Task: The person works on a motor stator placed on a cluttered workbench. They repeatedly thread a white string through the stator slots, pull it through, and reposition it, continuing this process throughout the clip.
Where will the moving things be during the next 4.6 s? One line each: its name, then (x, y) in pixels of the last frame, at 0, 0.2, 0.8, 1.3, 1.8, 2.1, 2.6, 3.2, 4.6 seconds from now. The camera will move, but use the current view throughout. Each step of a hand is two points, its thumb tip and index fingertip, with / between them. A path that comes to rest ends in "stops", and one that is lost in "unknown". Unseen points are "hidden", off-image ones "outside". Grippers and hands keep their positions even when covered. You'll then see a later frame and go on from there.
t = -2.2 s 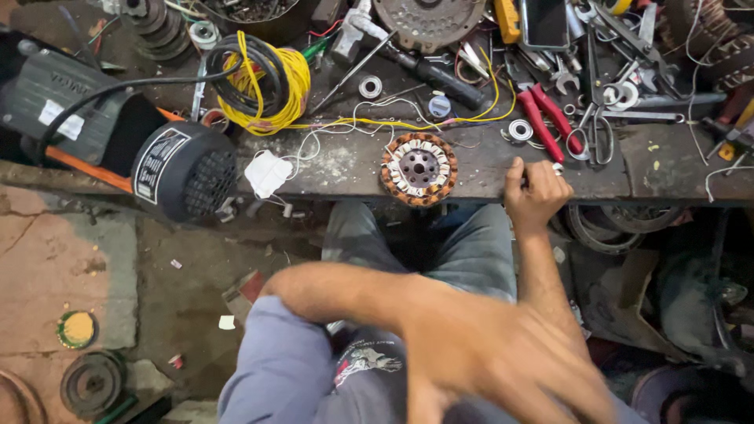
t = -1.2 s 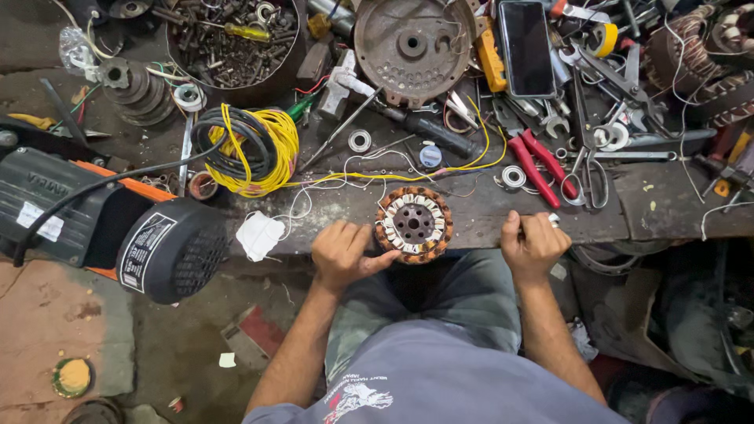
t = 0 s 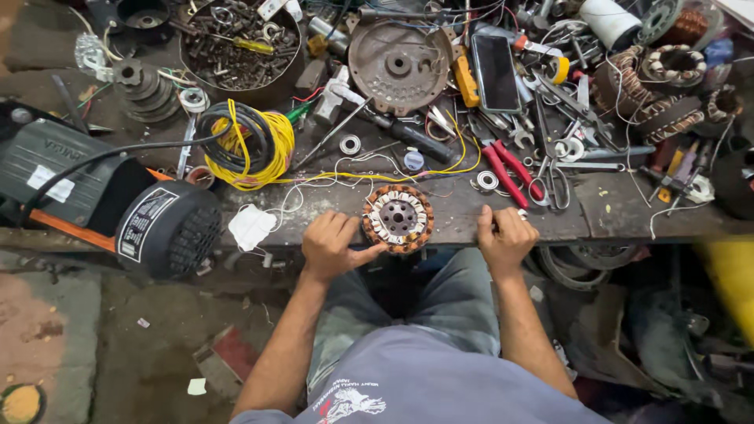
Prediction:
left hand: (386, 241)/(356, 224) (386, 241)/(355, 225) (388, 239)/(356, 220) (389, 232)/(355, 217) (387, 243)/(356, 218) (390, 253)/(362, 196) (393, 256)/(365, 192) (395, 256)/(373, 203) (390, 251)/(348, 204)

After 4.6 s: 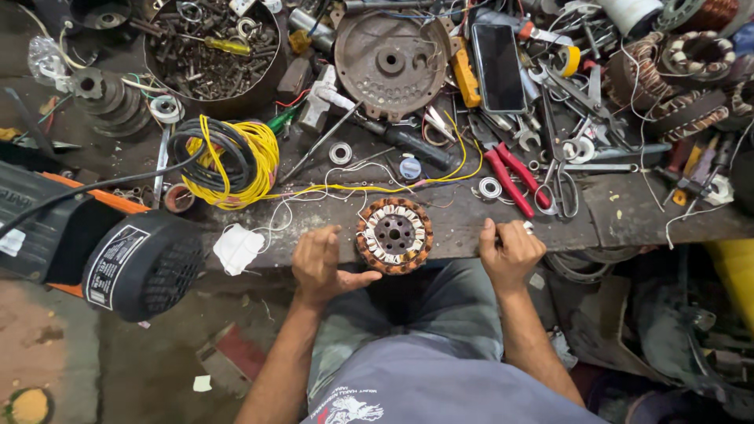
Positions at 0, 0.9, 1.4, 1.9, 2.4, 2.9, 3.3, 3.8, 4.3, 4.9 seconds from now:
left hand: (382, 274)/(331, 236) (378, 270)/(336, 232) (380, 275)/(344, 233) (377, 267)/(336, 230) (382, 262)/(339, 239) (385, 273)/(330, 227) (378, 252)/(345, 249) (381, 250)/(344, 258) (380, 253)/(344, 262) (382, 258)/(345, 256)

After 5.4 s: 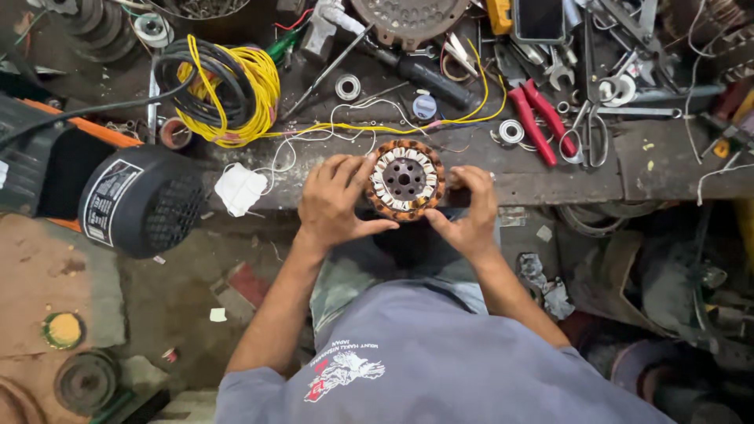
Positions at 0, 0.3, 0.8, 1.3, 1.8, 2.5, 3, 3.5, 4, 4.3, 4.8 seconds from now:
right hand: (422, 214)/(457, 174) (409, 223)/(445, 171) (410, 224)/(437, 177) (410, 225)/(438, 180) (410, 220)/(436, 174) (403, 222)/(439, 152) (414, 227)/(439, 161) stops

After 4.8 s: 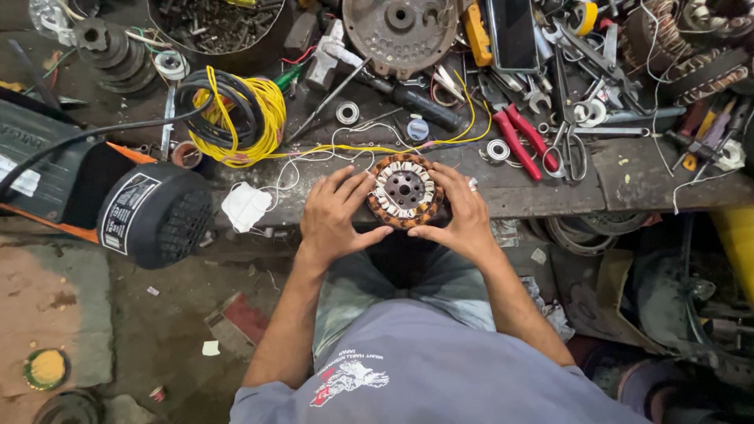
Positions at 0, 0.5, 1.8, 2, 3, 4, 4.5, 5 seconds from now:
left hand: (389, 229)/(372, 178) (388, 228)/(371, 176) (390, 227)/(372, 173) (390, 227)/(372, 173) (389, 229)/(372, 176) (390, 228)/(367, 173) (384, 226)/(363, 177) outside/(299, 306)

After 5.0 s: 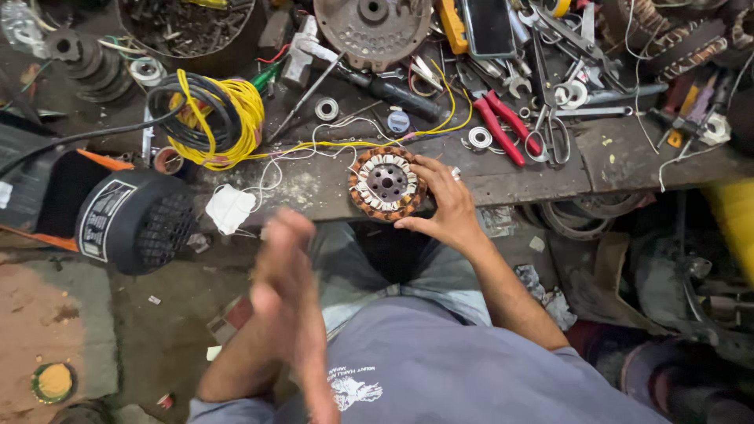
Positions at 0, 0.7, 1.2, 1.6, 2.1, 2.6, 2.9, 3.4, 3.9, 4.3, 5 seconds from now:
left hand: (331, 417)/(261, 296) outside (356, 339)/(371, 184) (362, 275)/(356, 170) (373, 187)/(359, 192) (393, 215)/(342, 176) (393, 214)/(342, 177) (384, 197)/(336, 154) (391, 201)/(358, 207) stops

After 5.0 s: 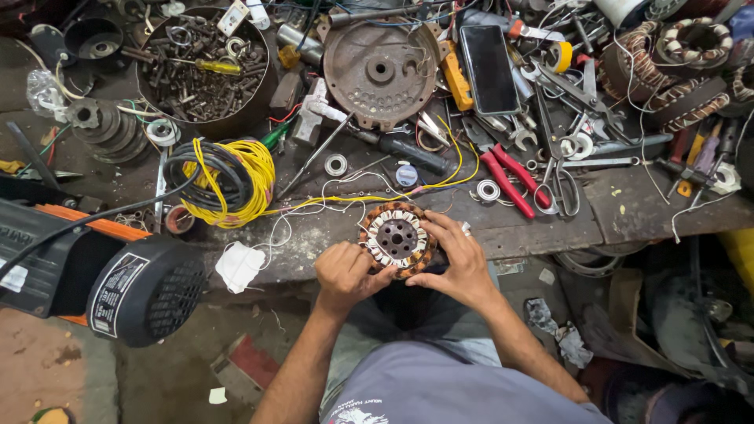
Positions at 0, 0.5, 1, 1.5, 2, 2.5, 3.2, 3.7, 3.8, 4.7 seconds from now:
left hand: (399, 262)/(365, 269) (398, 263)/(363, 269) (375, 259)/(345, 266) (389, 255)/(355, 268) (389, 255)/(353, 269) (389, 255)/(354, 268) (389, 253)/(355, 267) (391, 253)/(355, 269) (390, 254)/(356, 269) (386, 258)/(357, 269)

